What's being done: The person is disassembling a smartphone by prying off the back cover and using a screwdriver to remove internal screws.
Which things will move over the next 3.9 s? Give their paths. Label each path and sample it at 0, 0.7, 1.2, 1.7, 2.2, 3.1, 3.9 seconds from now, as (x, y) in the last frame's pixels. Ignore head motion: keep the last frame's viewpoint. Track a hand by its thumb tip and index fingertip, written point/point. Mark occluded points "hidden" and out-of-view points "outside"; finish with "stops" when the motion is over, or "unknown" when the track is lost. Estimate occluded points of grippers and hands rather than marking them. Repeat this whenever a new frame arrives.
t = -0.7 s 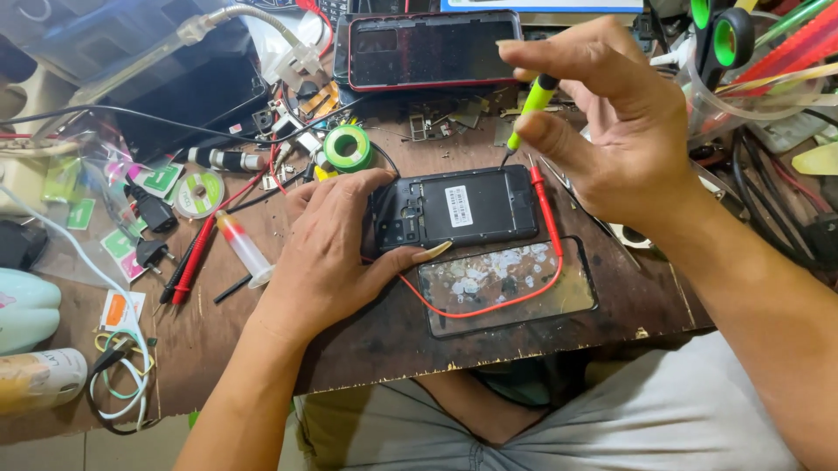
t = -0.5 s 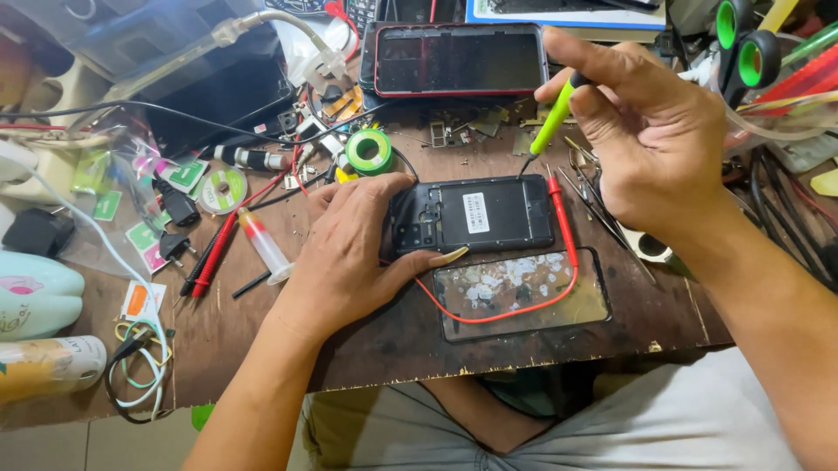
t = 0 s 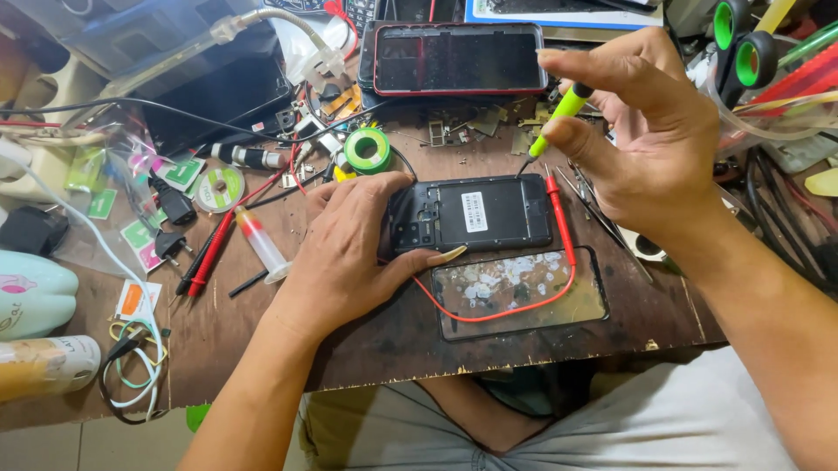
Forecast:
right hand: (552, 127)/(557, 60) (552, 127)/(559, 59) (557, 95)/(566, 54) (549, 122)/(555, 59) (557, 97)/(558, 55) (562, 99)/(557, 42) (534, 129)/(548, 60)

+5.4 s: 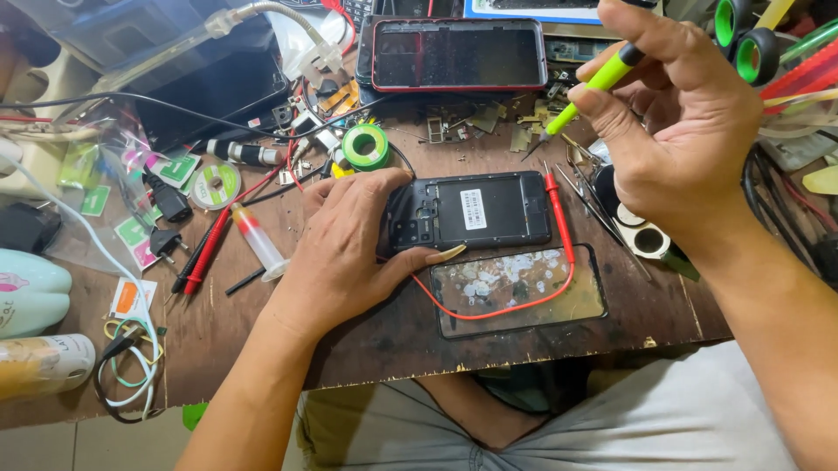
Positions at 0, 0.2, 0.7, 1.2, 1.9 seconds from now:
neon green precision screwdriver: (584, 97) (576, 112) (565, 124) (567, 118) (568, 116)
right hand: (575, 85)/(612, 16) (566, 103)/(591, 37) (558, 113)/(571, 65) (562, 106)/(581, 55) (564, 102)/(585, 52)

